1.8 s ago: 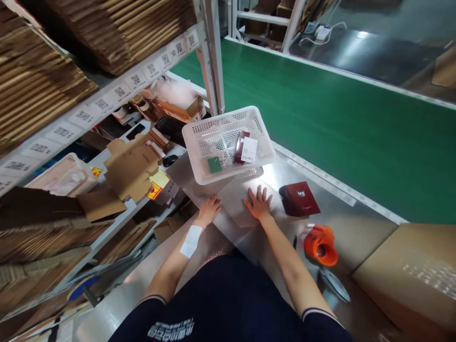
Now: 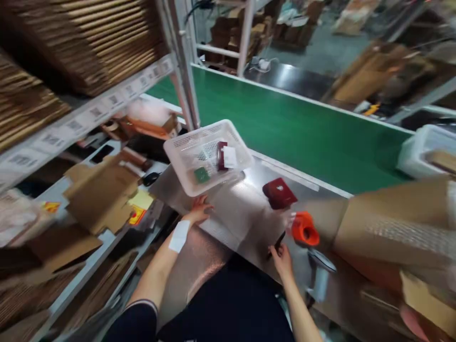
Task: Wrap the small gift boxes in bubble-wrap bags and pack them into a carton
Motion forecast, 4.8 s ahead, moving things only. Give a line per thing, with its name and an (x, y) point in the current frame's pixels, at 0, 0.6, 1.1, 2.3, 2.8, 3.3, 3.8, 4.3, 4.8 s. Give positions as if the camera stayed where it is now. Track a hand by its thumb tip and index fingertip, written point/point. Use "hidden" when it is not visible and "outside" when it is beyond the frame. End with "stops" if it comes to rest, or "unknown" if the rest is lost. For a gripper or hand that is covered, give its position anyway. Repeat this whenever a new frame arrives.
thin black knife: hidden (211, 218) (215, 217) (233, 220) (235, 217) (243, 228) (282, 240) (291, 216) (299, 192)
long bubble wrap sheet: (203, 252) (200, 253) (196, 255) (194, 259) (156, 310) hidden hidden hidden hidden
bubble wrap piece: hidden hidden hidden (239, 204) (242, 205) (240, 223) (253, 243) (255, 233) (249, 226)
left hand: (206, 217)/(212, 209) (205, 217)/(211, 209) (205, 217)/(210, 210) (188, 232)/(188, 232) (134, 329)/(139, 315) (113, 308)/(119, 284) (238, 236)/(237, 235) (243, 199)/(239, 201) (240, 227)/(244, 215)

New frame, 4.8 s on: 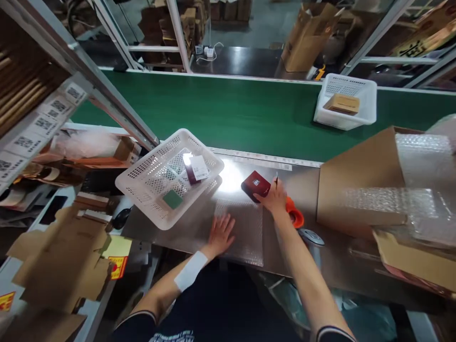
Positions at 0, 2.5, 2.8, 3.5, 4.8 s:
dark red gift box: (256, 186) hidden (227, 207) (234, 207) (236, 209)
thin black knife: (276, 181) (242, 213) (243, 221) (252, 225) (242, 218)
bubble wrap piece: (240, 230) hidden (258, 242) (249, 233) (249, 233)
right hand: (255, 194)/(271, 180) (241, 222)/(245, 211) (239, 229)/(246, 217) (248, 229)/(251, 223) (241, 228)/(243, 214)

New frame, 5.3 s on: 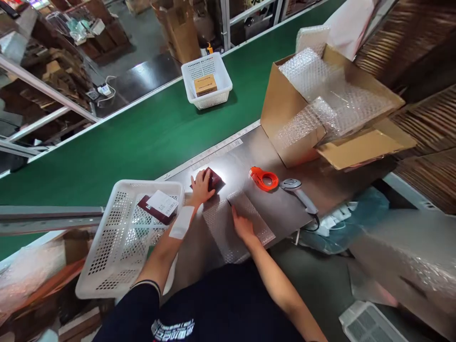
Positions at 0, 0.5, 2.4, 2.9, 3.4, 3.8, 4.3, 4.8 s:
dark red gift box: (212, 181) (208, 184) (208, 184) (208, 184) (208, 184) (208, 184) (202, 185) (203, 217)
thin black knife: (230, 204) (229, 204) (402, 56) (311, 153) (267, 201) stops
bubble wrap piece: (225, 231) (226, 231) hidden hidden (233, 257) (220, 263) stops
bubble wrap piece: hidden hidden (354, 90) (331, 78) stops
left hand: (214, 190)/(212, 172) (223, 203)/(229, 198) (216, 215)/(221, 207) (215, 212)/(221, 213) (231, 254)/(234, 247) (247, 283)/(249, 280) (259, 288)/(255, 274) (255, 276)/(250, 261)
right hand: (238, 220)/(232, 206) (236, 219)/(232, 206) (388, 69)/(400, 64) (356, 94)/(402, 62) (272, 205)/(271, 209) (227, 189)/(218, 178) (214, 190)/(204, 176) (215, 219)/(202, 205)

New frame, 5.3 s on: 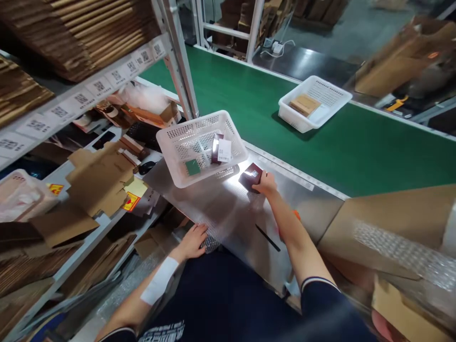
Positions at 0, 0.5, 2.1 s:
dark red gift box: (252, 178) (251, 180) (242, 198)
bubble wrap piece: (219, 219) (234, 202) (244, 194)
left hand: (206, 245)/(209, 236) (230, 222)/(234, 209) (234, 193)/(244, 190)

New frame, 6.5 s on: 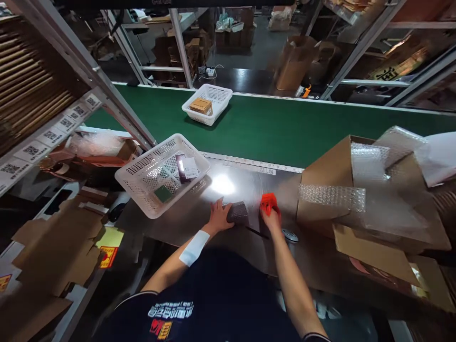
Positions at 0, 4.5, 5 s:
dark red gift box: (237, 214) (256, 171) (256, 171)
bubble wrap piece: (237, 213) (255, 170) (255, 170)
bubble wrap piece: (378, 176) (388, 185) (228, 192)
right hand: (263, 208)/(262, 210) outside (243, 202)/(248, 196)

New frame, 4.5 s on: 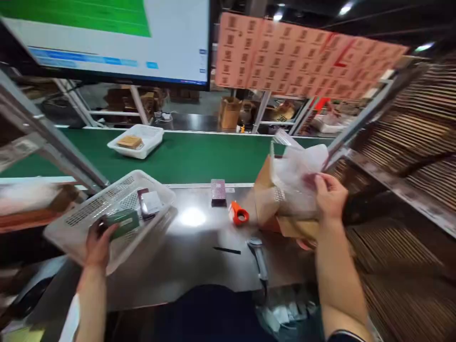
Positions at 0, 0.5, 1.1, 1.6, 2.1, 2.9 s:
green gift box: hidden (177, 250) (185, 244) (190, 234) stops
bubble wrap piece: (296, 181) (196, 217) (171, 260) (154, 295) (169, 284) (173, 264)
right hand: (318, 172)/(312, 177) (211, 219)/(215, 213) (196, 252)/(192, 234) (189, 244)/(192, 231) (191, 239)/(195, 226) (193, 220)/(196, 221)

